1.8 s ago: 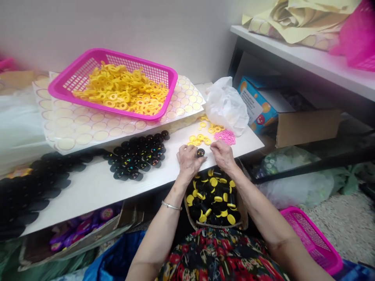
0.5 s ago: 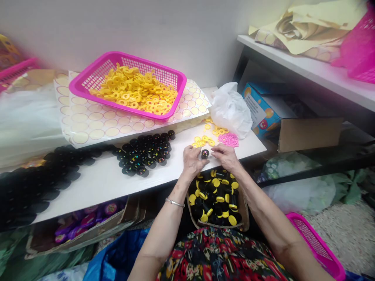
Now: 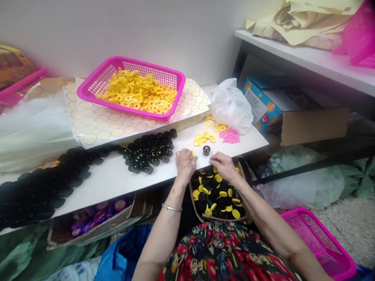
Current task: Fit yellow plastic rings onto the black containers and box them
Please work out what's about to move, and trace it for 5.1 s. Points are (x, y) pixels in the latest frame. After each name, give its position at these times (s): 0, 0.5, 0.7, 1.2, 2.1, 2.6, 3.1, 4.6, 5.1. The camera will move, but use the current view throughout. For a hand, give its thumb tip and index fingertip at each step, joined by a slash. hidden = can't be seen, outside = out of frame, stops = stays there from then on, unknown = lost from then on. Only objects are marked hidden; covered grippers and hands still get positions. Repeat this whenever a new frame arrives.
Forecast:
black round container: (206, 150) (206, 150) (206, 150) (206, 150) (206, 150) (207, 149) (208, 150) (232, 192) (229, 205)
yellow plastic ring: (193, 155) (191, 163) (188, 165) (191, 170) (206, 147) (207, 146) (208, 149) (233, 190) (229, 202)
left hand: (195, 157)/(195, 157) (195, 166)/(191, 159) (194, 168)/(191, 159) (195, 171)/(193, 171) (201, 142)/(201, 145) (207, 145)/(209, 147) unknown
right hand: (211, 161)/(210, 163) (199, 165)/(193, 160) (196, 169)/(191, 165) (197, 169)/(196, 171) (205, 151)/(209, 149) (207, 146)/(206, 148) (208, 142)/(207, 147) (232, 197)/(226, 180) (227, 207)/(221, 192)

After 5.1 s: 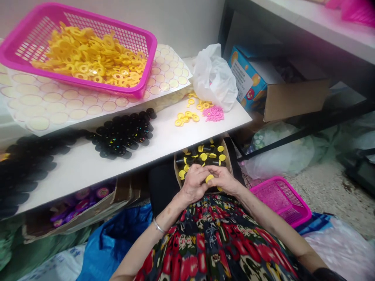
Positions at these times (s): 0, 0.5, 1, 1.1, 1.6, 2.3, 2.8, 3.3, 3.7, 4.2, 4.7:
left hand: (212, 182)/(213, 179) (187, 172)/(196, 166) (158, 122)/(161, 119) (153, 116)/(154, 113) (159, 119)/(161, 116) (188, 137)/(183, 127) (191, 138)/(187, 133) (189, 136)/(188, 137) (189, 136)/(188, 136) (192, 140)/(188, 134) (184, 132)/(179, 126)
right hand: (207, 183)/(202, 171) (199, 187)/(198, 175) (197, 187)/(192, 178) (199, 178)/(195, 173) (215, 121)/(213, 123) (204, 127)/(204, 130) (200, 128)/(199, 131) (187, 131)/(186, 135) (186, 131)/(185, 136) (193, 122)/(194, 121) (194, 125)/(195, 122)

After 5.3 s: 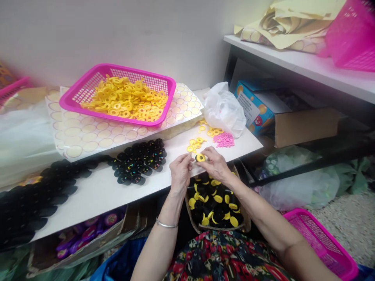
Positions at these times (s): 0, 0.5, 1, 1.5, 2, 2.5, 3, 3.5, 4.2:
black round container: (200, 160) (200, 160) (200, 163) (197, 159) (211, 183) (214, 193) (206, 176) (202, 163) (198, 163)
yellow plastic ring: (200, 158) (200, 158) (200, 160) (197, 156) (212, 180) (214, 191) (207, 173) (202, 158) (199, 160)
left hand: (194, 155)/(192, 156) (199, 153)/(200, 157) (199, 153)/(199, 158) (202, 157)/(201, 158) (214, 191)/(214, 178) (216, 197)/(220, 189) (208, 177)/(211, 171) (205, 169)/(204, 161) (196, 162)/(199, 160)
right hand: (198, 164)/(198, 158) (198, 161)/(197, 159) (198, 152)/(197, 157) (198, 152)/(200, 158) (212, 165)/(210, 175) (217, 178)/(210, 186) (215, 168)/(206, 171) (200, 162)/(202, 162) (198, 164)/(199, 163)

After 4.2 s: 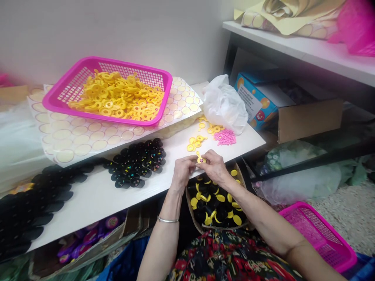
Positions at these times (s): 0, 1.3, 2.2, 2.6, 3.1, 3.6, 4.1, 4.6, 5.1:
black round container: (200, 163) (211, 182) (222, 203) (221, 219) hidden hidden hidden hidden hidden
yellow plastic ring: (200, 159) (212, 180) (223, 200) (223, 217) hidden hidden hidden hidden hidden
black round container: hidden hidden hidden hidden hidden hidden (159, 169) (199, 155) (201, 154)
left hand: (197, 162)/(200, 159) (218, 189)/(216, 176) (223, 207)/(229, 207) (221, 223)/(232, 220) (174, 161)/(177, 160) (159, 172)/(152, 173) (165, 166)/(160, 169) (200, 159)/(199, 155) (203, 158)/(201, 153)
right hand: (199, 164)/(201, 163) (221, 165)/(216, 172) (224, 208)/(215, 195) (223, 225)/(214, 210) (226, 201)/(222, 191) (227, 195)/(225, 186) (236, 146)/(233, 147) (224, 150)/(223, 153) (224, 148)/(222, 151)

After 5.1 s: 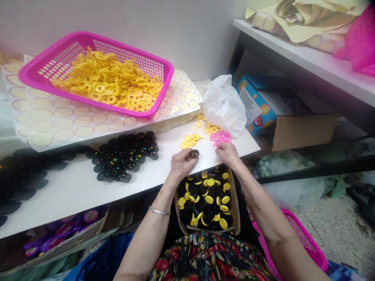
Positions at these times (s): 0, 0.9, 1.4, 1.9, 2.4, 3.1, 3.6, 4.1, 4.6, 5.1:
yellow plastic ring: hidden hidden hidden (195, 136) (208, 146) (197, 153) (198, 153) (198, 156) (196, 155) (199, 151)
left hand: (197, 159)/(195, 153) (196, 160)/(197, 155) (197, 159)/(197, 156) (197, 160)/(196, 156) (190, 159)/(188, 154) (191, 156)/(189, 154) (195, 150)/(197, 152) (197, 151)/(198, 151) (196, 150)/(196, 152) (199, 148)/(197, 153)
right hand: (219, 150)/(217, 153) (197, 153)/(196, 156) (199, 148)/(196, 149) (194, 139)/(194, 138) (207, 150)/(208, 141) (196, 159)/(195, 155) (193, 156)/(193, 154) (197, 148)/(195, 152) (195, 148)/(196, 153) (193, 154)/(197, 153)

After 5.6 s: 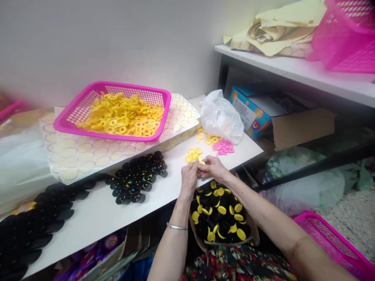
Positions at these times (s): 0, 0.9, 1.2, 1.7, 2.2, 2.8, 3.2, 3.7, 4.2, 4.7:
black round container: (201, 166) (228, 212) (232, 220) (231, 215) hidden hidden hidden hidden hidden hidden
yellow plastic ring: (202, 162) (229, 210) (233, 218) (232, 213) hidden hidden hidden hidden hidden hidden
left hand: (199, 163)/(202, 165) (238, 223)/(236, 209) (242, 231)/(239, 224) (231, 222)/(236, 215) (187, 160)/(186, 157) (140, 131)/(139, 129) (155, 152)/(151, 154) (161, 156)/(157, 156) (161, 156)/(160, 154) (194, 168)/(199, 164)
right hand: (198, 165)/(202, 165) (231, 212)/(224, 202) (234, 225)/(227, 210) (227, 220)/(223, 205) (225, 178)/(228, 179) (231, 165)/(230, 167) (228, 165)/(228, 167) (228, 154)/(226, 156) (223, 158)/(222, 162) (220, 165)/(220, 168)

